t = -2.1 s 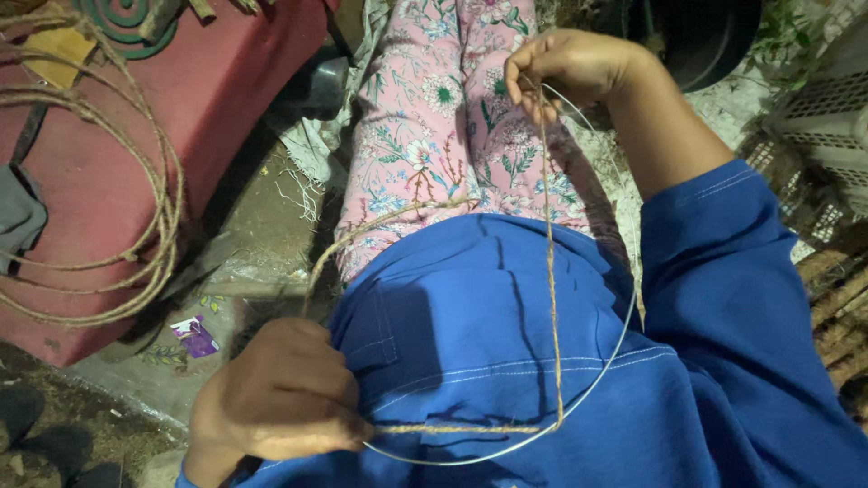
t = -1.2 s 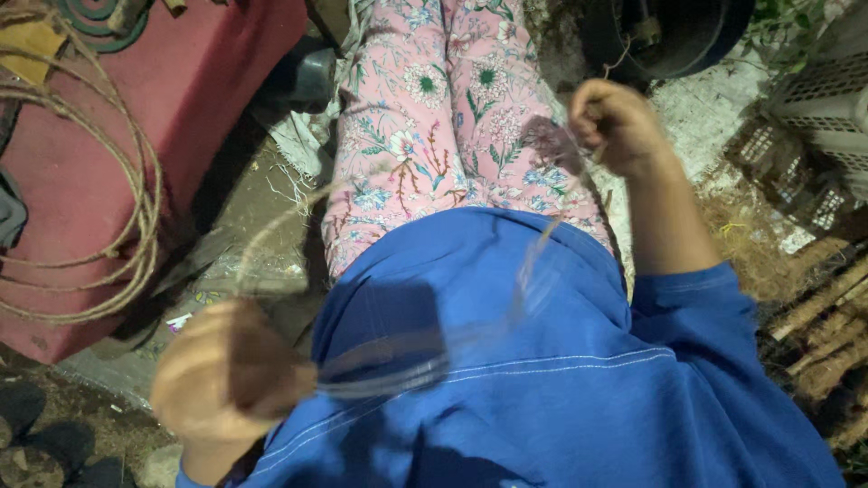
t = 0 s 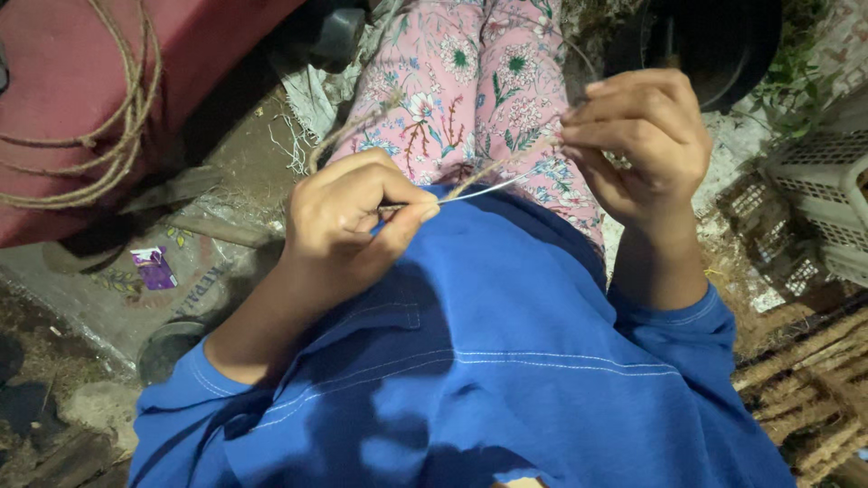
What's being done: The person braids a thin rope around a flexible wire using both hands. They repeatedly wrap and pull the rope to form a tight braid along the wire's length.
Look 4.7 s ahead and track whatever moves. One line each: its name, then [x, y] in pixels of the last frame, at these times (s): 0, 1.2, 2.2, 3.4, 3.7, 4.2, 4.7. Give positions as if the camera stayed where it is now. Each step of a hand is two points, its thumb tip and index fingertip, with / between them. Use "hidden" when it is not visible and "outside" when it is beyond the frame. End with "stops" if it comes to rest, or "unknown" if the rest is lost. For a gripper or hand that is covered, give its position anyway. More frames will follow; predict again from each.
thin brown fiber rope: [505, 160] [518, 231] [537, 191] [482, 180] [504, 190] [496, 201] [502, 169]
flexible silver wire, partly rope-wrapped: [454, 198] [469, 275] [405, 212] [511, 166] [526, 181] [513, 203] [482, 218]
left hand: [429, 201]/[415, 202] [428, 278]/[411, 272] [369, 221]/[354, 220] [485, 195]/[469, 164] [499, 215]/[474, 199] [494, 211]/[468, 214] [462, 215]/[418, 228]
right hand: [549, 140]/[574, 133] [615, 84]/[585, 86] outside/[848, 96] [512, 173]/[513, 164] [510, 181]/[511, 171] [496, 189]/[500, 177] [568, 232]/[560, 191]

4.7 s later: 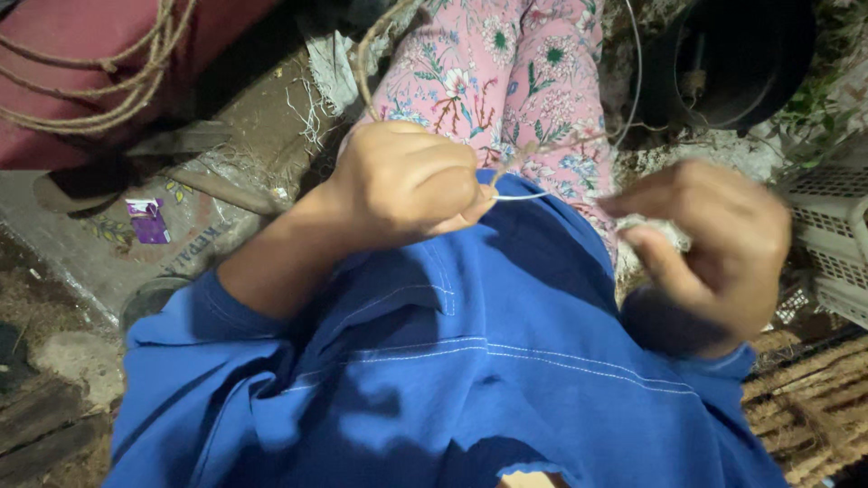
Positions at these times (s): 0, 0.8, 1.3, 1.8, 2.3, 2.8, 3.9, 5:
thin brown fiber rope: [536, 150] [491, 211] [514, 208] [533, 200] [551, 151] [539, 180] [533, 175] [543, 174]
flexible silver wire, partly rope-wrapped: [509, 198] [499, 217] [528, 207] [544, 201] [533, 174] [536, 178] [530, 174] [511, 184]
left hand: [488, 193]/[443, 200] [485, 218]/[465, 210] [504, 213]/[499, 203] [527, 211]/[514, 201] [521, 185]/[498, 181] [512, 204]/[516, 193] [508, 207]/[521, 147] [490, 183]/[473, 185]
right hand: [592, 223]/[589, 181] [514, 205]/[516, 202] [531, 217]/[549, 226] [543, 198]/[550, 203] [567, 210]/[572, 181] [544, 185]/[558, 171] [548, 180]/[557, 174] [573, 163]/[588, 160]

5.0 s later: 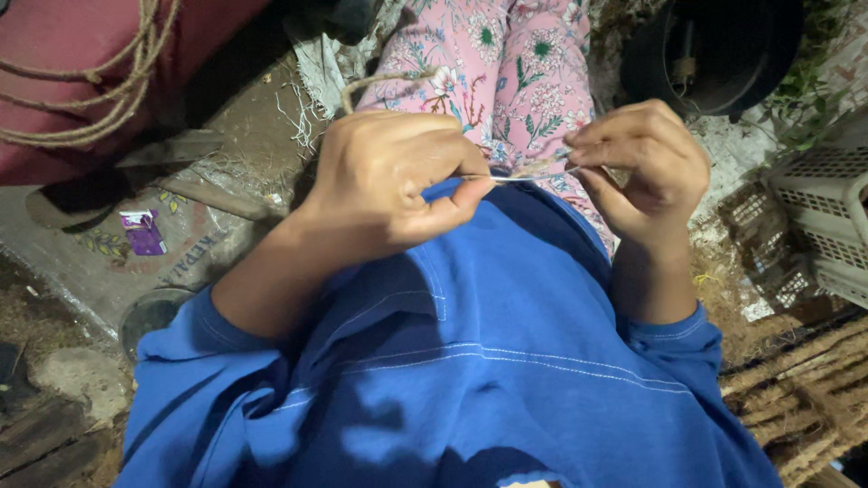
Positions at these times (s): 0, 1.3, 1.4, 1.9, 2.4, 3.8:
thin brown fiber rope: [536, 167] [512, 203] [510, 206] [511, 196] [517, 181] [519, 197]
flexible silver wire, partly rope-wrapped: [505, 179] [522, 212] [516, 212] [511, 198] [517, 179] [519, 198]
left hand: [483, 178]/[466, 181] [501, 211]/[478, 212] [499, 210]/[476, 211] [501, 205]/[481, 195] [505, 183]/[492, 176] [492, 201]/[482, 199]
right hand: [566, 155]/[580, 151] [525, 187]/[512, 184] [514, 197]/[516, 202] [523, 189]/[529, 187] [512, 195]/[530, 194] [534, 193]/[538, 191]

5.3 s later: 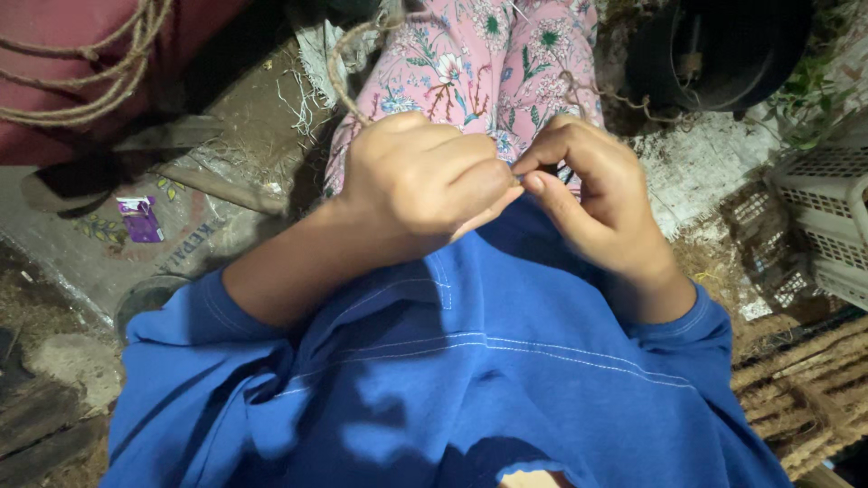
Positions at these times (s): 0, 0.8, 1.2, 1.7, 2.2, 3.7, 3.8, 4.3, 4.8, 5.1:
thin brown fiber rope: [518, 178] [512, 199] [513, 188] [514, 189] [530, 188] [520, 168] [517, 165] [528, 173] [520, 174] [537, 178]
flexible silver wire, partly rope-wrapped: [518, 179] [514, 201] [513, 188] [537, 192] [530, 177] [507, 165] [503, 161] [521, 172] [507, 172] [532, 180]
left hand: [505, 189]/[483, 185] [496, 200]/[472, 198] [505, 194]/[478, 180] [522, 211]/[484, 183] [513, 187]/[479, 169] [475, 167]/[466, 146] [472, 165]/[475, 132] [492, 177]/[489, 161] [485, 190]/[482, 145] [516, 210]/[517, 173]
right hand: [528, 179]/[524, 169] [524, 197]/[527, 198] [513, 193]/[535, 189] [515, 194]/[533, 206] [539, 239]/[544, 197] [543, 175]/[550, 174] [542, 172]/[552, 171] [535, 175]/[546, 172] [544, 178]/[559, 176] [519, 177]/[542, 176]

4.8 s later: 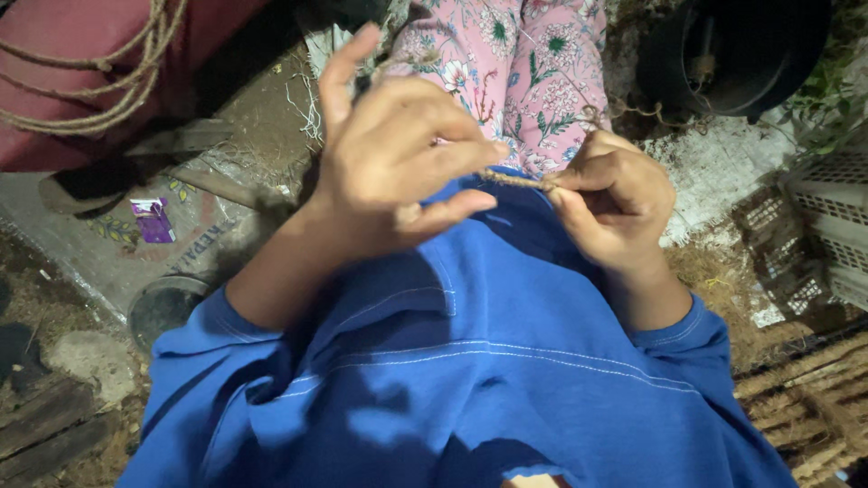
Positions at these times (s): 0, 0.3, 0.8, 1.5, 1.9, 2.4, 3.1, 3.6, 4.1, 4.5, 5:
thin brown fiber rope: [526, 182] [543, 186] [519, 187] [544, 160] [529, 157] [508, 140] [551, 258] [544, 237] [584, 340] [545, 159] [497, 149]
flexible silver wire, partly rope-wrapped: [513, 179] [537, 188] [516, 187] [488, 176] [439, 176] [398, 167] [342, 271] [287, 246] [328, 302] [326, 209] [337, 164]
left hand: [489, 199]/[487, 155] [521, 218]/[522, 182] [514, 196]/[498, 186] [460, 188]/[458, 182] [414, 180]/[405, 174] [380, 163]/[363, 160] [311, 261]/[306, 236] [277, 234]/[263, 206] [292, 293]/[307, 260] [273, 205]/[265, 182] [287, 161]/[289, 154]
right hand: [550, 185]/[565, 184] [524, 185]/[548, 183] [507, 189]/[542, 183] [577, 157]/[616, 100] [589, 98]/[573, 71] [566, 96]/[561, 102] [534, 93]/[522, 89] [592, 88]/[580, 81] [540, 65]/[533, 72] outside [556, 97]/[550, 107]

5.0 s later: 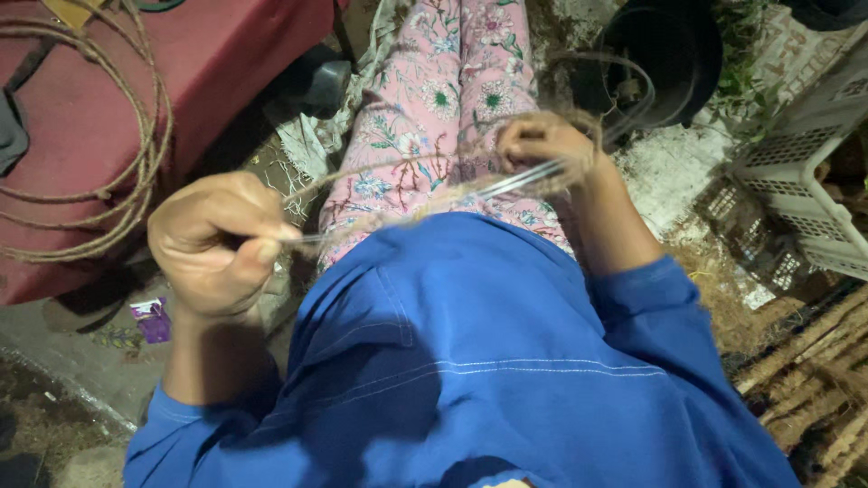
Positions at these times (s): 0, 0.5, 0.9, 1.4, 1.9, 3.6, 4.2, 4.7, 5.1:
thin brown fiber rope: [461, 197] [482, 131] [423, 131] [496, 164] [355, 126] [508, 192] [460, 190] [478, 191] [474, 187]
flexible silver wire, partly rope-wrapped: [319, 239] [268, 217] [305, 168] [322, 266] [264, 128] [339, 139] [469, 170] [490, 184] [481, 176]
left hand: [274, 245]/[276, 238] [222, 236]/[217, 235] [268, 192]/[265, 197] [235, 268]/[240, 256] [243, 168]/[235, 175] [316, 156]/[309, 158] [446, 186]/[435, 189] [470, 198]/[458, 196] [463, 187]/[450, 191]
right hand: [506, 140]/[503, 149] [817, 26]/[801, 33] [515, 185]/[523, 194] outside [533, 181]/[539, 190] outside/[859, 177] [473, 200]/[465, 183] [494, 205]/[489, 183] [494, 185]/[483, 193]

